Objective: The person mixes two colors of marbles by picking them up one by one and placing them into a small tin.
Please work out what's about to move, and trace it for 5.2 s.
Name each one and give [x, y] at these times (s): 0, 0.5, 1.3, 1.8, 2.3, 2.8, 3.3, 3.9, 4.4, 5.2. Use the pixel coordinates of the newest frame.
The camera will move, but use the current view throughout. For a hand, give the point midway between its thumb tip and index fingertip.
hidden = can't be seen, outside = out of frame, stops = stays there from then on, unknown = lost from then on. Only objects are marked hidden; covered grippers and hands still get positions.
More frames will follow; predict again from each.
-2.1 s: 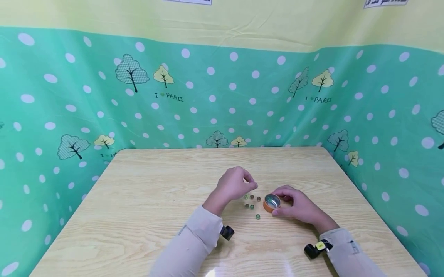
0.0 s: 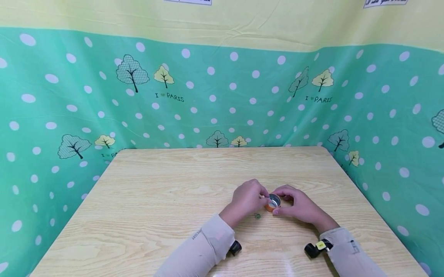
left hand: [268, 202] [268, 203] [268, 202] [264, 198] [257, 192] [253, 191] [250, 194] [248, 199] [246, 199] [244, 199]

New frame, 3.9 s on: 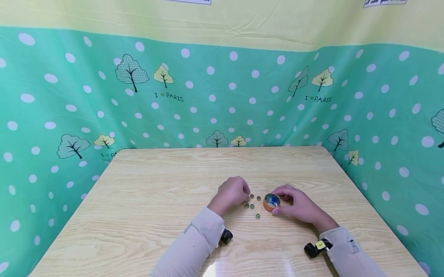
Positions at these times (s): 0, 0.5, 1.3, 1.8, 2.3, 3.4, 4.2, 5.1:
light green glass marble: hidden hidden [247, 197] [247, 196] [248, 194] [255, 192] [261, 192] [268, 197]
left hand: [248, 199] [246, 199] [244, 199] [244, 199] [245, 196] [253, 195] [259, 195] [267, 199]

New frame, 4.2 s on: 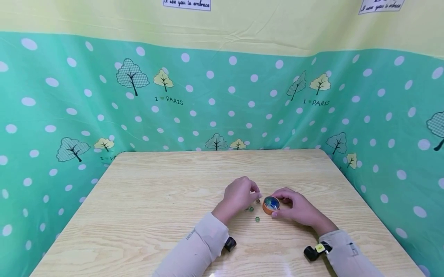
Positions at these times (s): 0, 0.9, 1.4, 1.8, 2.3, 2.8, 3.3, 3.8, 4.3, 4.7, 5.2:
light green glass marble: [260, 195] [267, 199] [270, 201] hidden hidden hidden hidden hidden [269, 202] stops
left hand: [258, 197] [266, 201] [269, 204] [270, 206] [271, 207] [271, 206] [271, 205] [268, 203] [260, 198] [256, 195] [253, 196]

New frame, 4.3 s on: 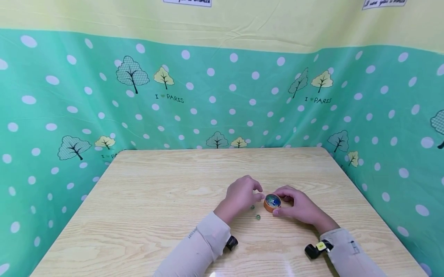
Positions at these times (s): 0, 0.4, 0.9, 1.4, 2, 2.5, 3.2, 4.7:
dark green glass marble: hidden hidden [253, 197] [253, 197] [252, 198] [252, 198] [251, 197] [259, 188]
left hand: [261, 196] [257, 194] [254, 194] [253, 198] [250, 202] [249, 202] [248, 199] [257, 190]

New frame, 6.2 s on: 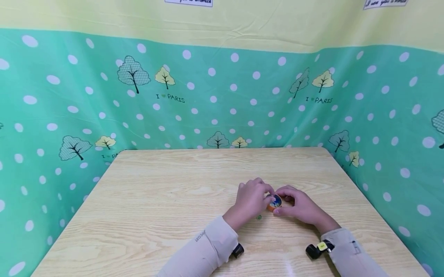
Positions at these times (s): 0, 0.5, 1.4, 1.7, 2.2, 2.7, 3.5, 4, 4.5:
left hand: [274, 199] [273, 200] [273, 198] [269, 195] [259, 192] [253, 199] [249, 209] stops

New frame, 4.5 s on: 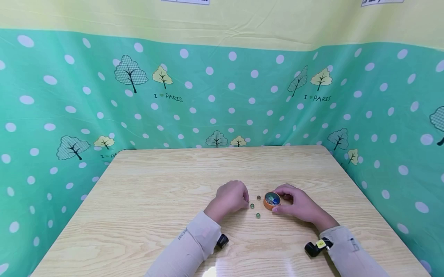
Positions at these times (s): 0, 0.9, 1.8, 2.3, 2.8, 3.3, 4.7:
dark green glass marble: [248, 204] [251, 199] [261, 191] [265, 184] [269, 189] [272, 193] [273, 196]
left hand: [246, 207] [249, 202] [260, 193] [264, 186] [269, 191] [272, 195] [273, 199]

